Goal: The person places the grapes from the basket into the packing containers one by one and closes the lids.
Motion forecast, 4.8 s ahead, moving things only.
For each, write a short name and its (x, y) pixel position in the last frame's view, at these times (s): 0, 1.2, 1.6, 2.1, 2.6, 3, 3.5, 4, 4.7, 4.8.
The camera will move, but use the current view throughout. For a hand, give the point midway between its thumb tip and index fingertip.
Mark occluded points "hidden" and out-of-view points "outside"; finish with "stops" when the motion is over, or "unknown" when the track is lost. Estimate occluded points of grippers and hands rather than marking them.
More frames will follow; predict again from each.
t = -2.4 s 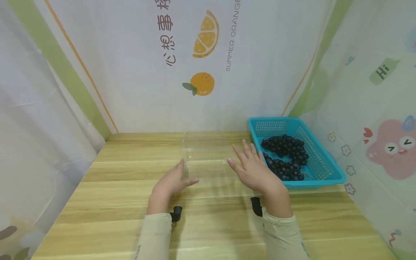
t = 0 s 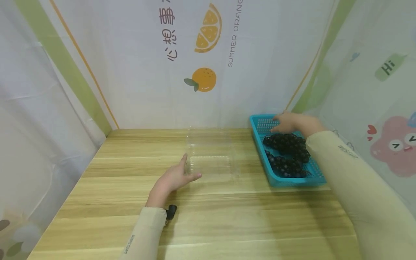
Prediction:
right hand: (270, 126) (280, 139) (282, 140) (283, 140) (283, 140) (283, 140) (285, 137) (287, 135) (287, 130) (286, 129)

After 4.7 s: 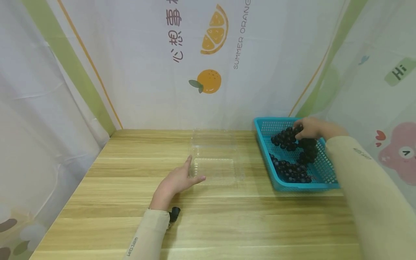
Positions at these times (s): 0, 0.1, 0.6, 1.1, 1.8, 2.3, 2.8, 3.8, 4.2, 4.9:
large bunch of black grapes: (296, 142) (295, 142) (298, 138) (299, 132) (295, 121) (290, 111) (276, 112) (254, 123) (246, 130) (233, 145)
right hand: (292, 133) (292, 132) (294, 128) (294, 121) (291, 110) (286, 99) (273, 100) (249, 113) (242, 119) (231, 136)

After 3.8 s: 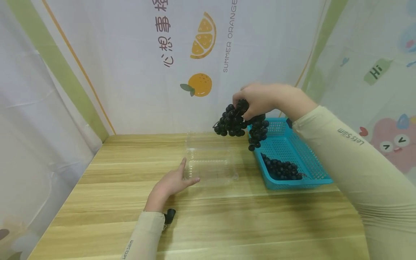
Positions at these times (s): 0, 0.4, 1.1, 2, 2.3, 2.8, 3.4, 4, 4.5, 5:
large bunch of black grapes: (242, 123) (235, 131) (224, 145) (219, 159) (215, 157) (209, 156) (212, 158) (211, 165) stops
right hand: (238, 114) (231, 120) (221, 137) (214, 152) (211, 151) (204, 149) (208, 149) (202, 154) (199, 156) (198, 158)

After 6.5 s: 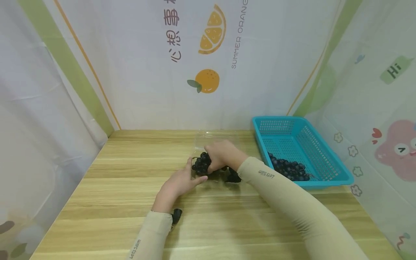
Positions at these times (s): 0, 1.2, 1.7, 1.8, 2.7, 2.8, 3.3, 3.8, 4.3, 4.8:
large bunch of black grapes: (214, 166) (216, 167) (215, 167) (215, 167) (214, 167) (215, 165) (214, 161) (214, 158) (215, 157) (214, 161)
right hand: (206, 163) (199, 161) (200, 166) (201, 165) (200, 164) (203, 162) (216, 172) (207, 175) (200, 170) (195, 156)

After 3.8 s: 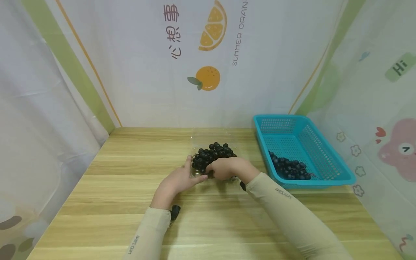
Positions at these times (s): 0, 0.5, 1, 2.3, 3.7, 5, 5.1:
right hand: (207, 174) (200, 169) (195, 154) (192, 150) (267, 140) (264, 156) (266, 155)

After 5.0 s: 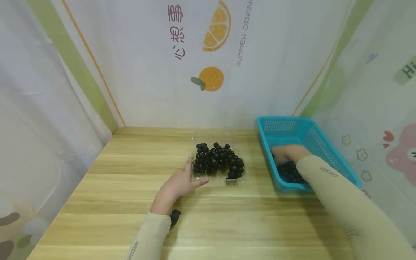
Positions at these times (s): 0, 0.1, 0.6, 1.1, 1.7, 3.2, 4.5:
small bunch of dark purple grapes: (291, 170) (292, 170) (294, 164) (293, 155) (273, 132) (231, 160) (201, 169)
right hand: (267, 158) (269, 157) (281, 151) (285, 137) (271, 112) (223, 151) (194, 170)

